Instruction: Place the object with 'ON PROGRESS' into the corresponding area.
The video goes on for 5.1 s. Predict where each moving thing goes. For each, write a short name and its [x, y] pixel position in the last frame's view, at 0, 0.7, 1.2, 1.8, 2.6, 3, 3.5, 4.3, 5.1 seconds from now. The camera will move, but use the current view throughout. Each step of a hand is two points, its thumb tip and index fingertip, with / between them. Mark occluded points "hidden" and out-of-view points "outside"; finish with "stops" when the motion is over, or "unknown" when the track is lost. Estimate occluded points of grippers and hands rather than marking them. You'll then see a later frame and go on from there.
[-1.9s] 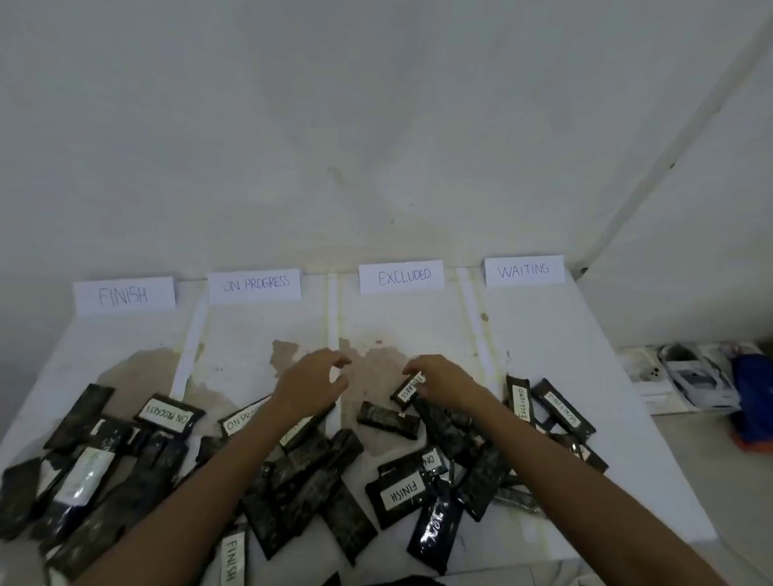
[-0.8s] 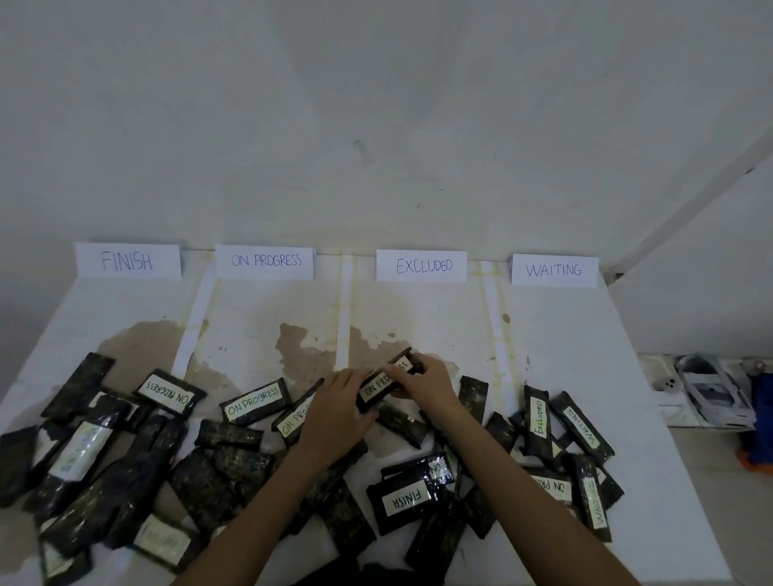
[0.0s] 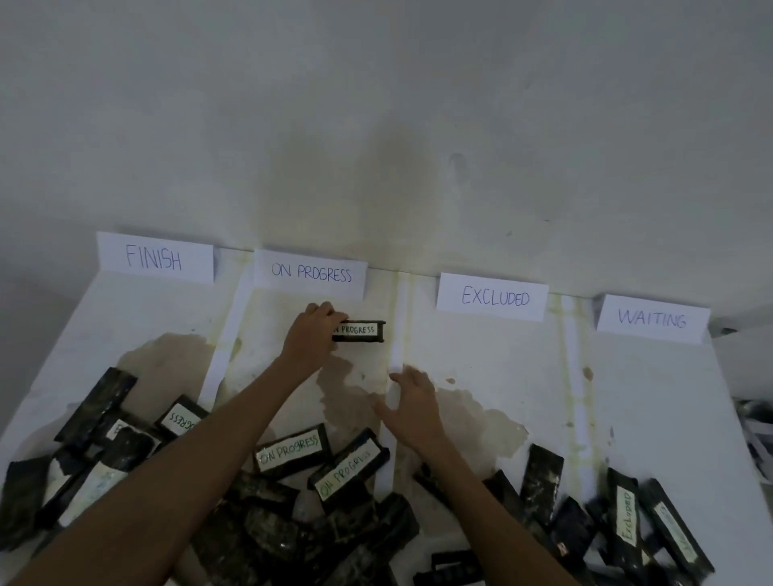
black ON PROGRESS packet: [291, 451] [291, 451] [298, 448] [279, 371] [292, 318] stops
black ON PROGRESS packet: [348, 469] [348, 469] [348, 469] [348, 469] [348, 469] [348, 469] [341, 459] [348, 354] [349, 355]
wide black ON PROGRESS packet: [187, 420] [187, 420] [187, 420] [187, 420] [187, 420] [187, 420] [187, 420] [187, 420] [217, 399]
left hand: [327, 349]/[338, 321] [326, 355]/[332, 334] [291, 488]/[294, 442] [268, 401]/[274, 361] [273, 336]/[287, 304] [283, 397]/[295, 373] [284, 434]/[296, 412] [255, 403]/[257, 379] [240, 415]/[199, 379]
right hand: [375, 398]/[391, 374] [375, 413]/[376, 387] [345, 424]/[342, 401] [348, 369]/[334, 354] [349, 337]/[350, 315] [352, 421]/[331, 405] [371, 475]/[344, 441] [335, 400]/[326, 370] [306, 447]/[299, 419]

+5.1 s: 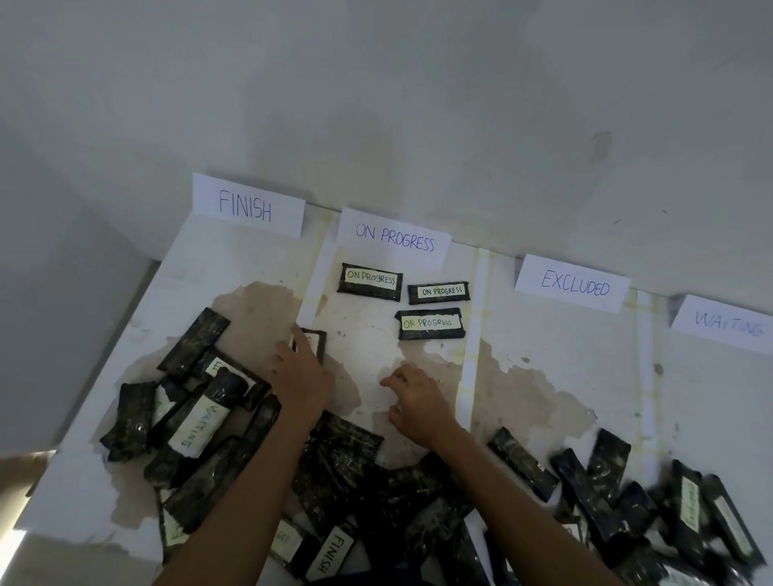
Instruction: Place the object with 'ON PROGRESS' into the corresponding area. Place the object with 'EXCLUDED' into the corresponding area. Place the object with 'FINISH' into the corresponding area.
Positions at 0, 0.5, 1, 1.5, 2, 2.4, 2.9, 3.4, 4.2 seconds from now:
wide black ON PROGRESS packet: [307, 350] [360, 313] stops
small black EXCLUDED packet: [349, 435] [349, 435] [345, 432] [344, 430] [380, 451] [471, 428] [605, 363] [607, 335] [610, 336]
left hand: [328, 367]/[291, 329] [337, 322]/[362, 297] [339, 372]/[347, 345] [338, 423]/[337, 410] [366, 444]/[367, 423] [457, 408]/[450, 387] [555, 364]/[553, 335] [567, 351]/[570, 324] [597, 469]/[596, 444]
right hand: [392, 405]/[383, 379] [406, 384]/[399, 359] [362, 436]/[359, 408] [369, 443]/[366, 426] [393, 478]/[395, 430] [472, 449]/[481, 411] [605, 380]/[614, 351] [608, 353]/[613, 327] [639, 468]/[615, 456]

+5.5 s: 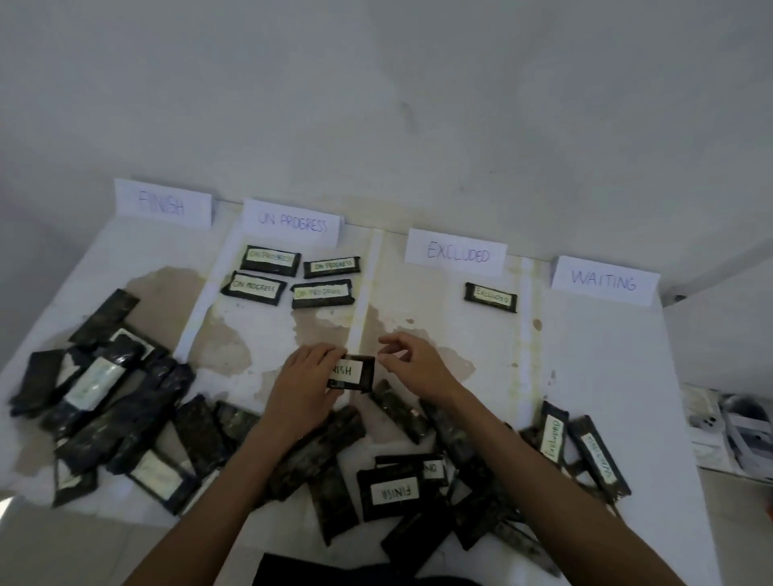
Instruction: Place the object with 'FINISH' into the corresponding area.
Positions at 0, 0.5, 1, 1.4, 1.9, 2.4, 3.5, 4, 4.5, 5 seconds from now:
black FINISH packet: [342, 372] [184, 341] [157, 286] [189, 243] stops
black ON PROGRESS packet: [104, 318] [104, 318] [104, 318] [104, 317] [105, 316] [105, 316] [160, 326] [305, 334] [311, 330] [310, 330]
large black WAITING packet: [151, 414] [151, 414] [151, 414] [151, 414] [151, 414] [151, 414] [151, 414] [151, 414] [151, 414] [146, 384]
left hand: [338, 394]/[342, 354] [173, 371]/[176, 328] [140, 296]/[152, 271] [180, 258]/[187, 230] [174, 266]/[172, 236] [115, 316]/[99, 304] [162, 314]/[172, 291] [234, 313]/[245, 294] [186, 342]/[198, 322] [159, 399]/[148, 366]
right hand: [381, 354]/[377, 341] [219, 347]/[221, 333] [188, 325]/[185, 306] [188, 306]/[180, 283] [190, 308]/[186, 291] [173, 331]/[172, 313] [180, 331]/[157, 302] [305, 350]/[306, 322] [276, 357]/[280, 322] [208, 382]/[214, 351]

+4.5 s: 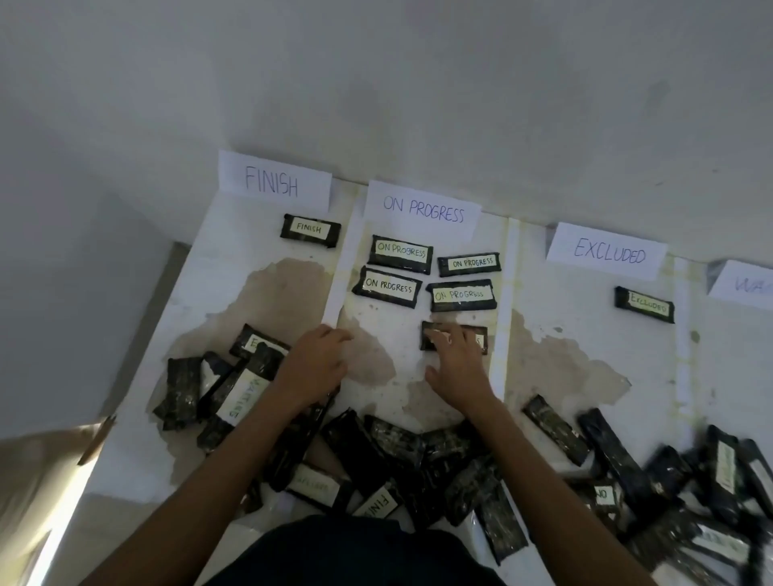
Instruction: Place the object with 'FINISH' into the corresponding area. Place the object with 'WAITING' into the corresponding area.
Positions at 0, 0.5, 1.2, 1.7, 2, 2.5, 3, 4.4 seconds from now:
large black WAITING packet: [300, 437] [305, 394] [375, 451] [500, 455] [605, 463] [766, 423] outside outside
black WAITING packet: [758, 471] [758, 471] [758, 471] [758, 471] [758, 471] [758, 471] [758, 471] outside
left hand: [345, 357]/[350, 333] [327, 421]/[300, 380] [397, 443]/[411, 441] [497, 444]/[500, 402] [572, 443]/[577, 411] [727, 412]/[732, 387] outside outside
right hand: [429, 370]/[429, 331] [382, 407]/[378, 370] [421, 471]/[392, 417] [537, 500]/[544, 438] [645, 517]/[668, 458] outside outside outside

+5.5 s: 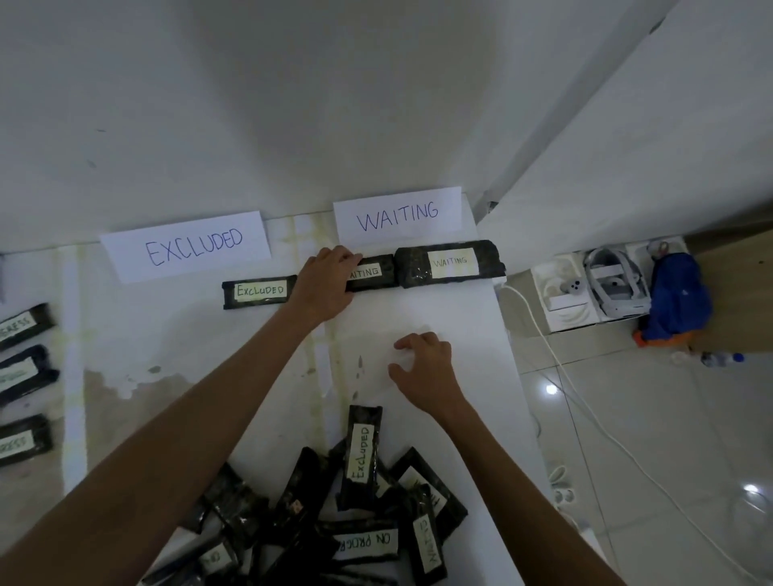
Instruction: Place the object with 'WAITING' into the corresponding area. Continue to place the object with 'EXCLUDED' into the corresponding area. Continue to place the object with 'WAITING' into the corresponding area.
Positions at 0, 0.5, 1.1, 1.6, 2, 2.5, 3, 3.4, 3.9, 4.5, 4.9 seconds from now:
black EXCLUDED packet: [360, 455] [360, 457] [322, 435] [287, 405] [169, 316] stops
small black WAITING packet: [237, 499] [237, 499] [237, 499] [237, 499] [237, 499] [237, 499] [217, 486] [200, 523] [174, 553] [293, 488] [423, 375]
left hand: [349, 290]/[356, 251] [336, 379]/[341, 351] [223, 437]/[225, 395] [181, 412]/[185, 374] [138, 380]/[121, 342] [130, 435]/[141, 399] [154, 530]/[166, 498] [132, 574]/[132, 521] outside/[156, 549] [263, 529]/[283, 476] [360, 426]/[365, 375]
right hand: [391, 364]/[397, 345] [392, 429]/[346, 419] [364, 414]/[325, 403] [322, 418]/[300, 389] [200, 333]/[186, 302] [182, 380]/[171, 346] [215, 517]/[222, 475] [190, 542]/[188, 504] [158, 574]/[179, 551] [323, 501]/[293, 465] [451, 389]/[430, 356]

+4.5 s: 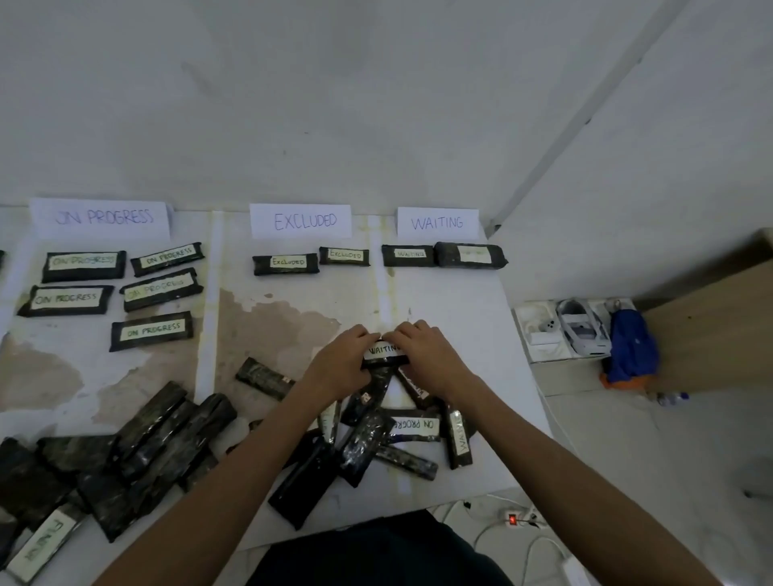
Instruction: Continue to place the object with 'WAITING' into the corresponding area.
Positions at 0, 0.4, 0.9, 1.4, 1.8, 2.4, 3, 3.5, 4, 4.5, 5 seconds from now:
small black WAITING packet: [385, 350] [459, 309] [471, 294] stops
black WAITING packet: [414, 385] [414, 385] [414, 385] [411, 371] [415, 362] [418, 286] stops
black WAITING packet: [457, 434] [457, 434] [457, 434] [457, 434] [457, 434] [457, 434] [461, 427] [475, 400] [493, 339] [484, 316] [491, 314]
left hand: [369, 368]/[382, 338] [424, 327]/[427, 298] [439, 313]/[437, 293] [430, 377]/[395, 354] [430, 380]/[398, 345] [414, 297]/[421, 273] [423, 343]/[426, 323] [446, 385]/[445, 370] [468, 342]/[464, 327] [464, 318]/[457, 302] [443, 367]/[441, 355]
right hand: [406, 358]/[388, 334] [480, 316]/[466, 295] [486, 300]/[476, 282] [464, 343]/[452, 319] [468, 352]/[457, 330] [468, 338]/[459, 318] [462, 428]/[442, 383] [474, 390]/[479, 372] [500, 342]/[503, 327] [492, 316]/[494, 305] [455, 395]/[453, 365]

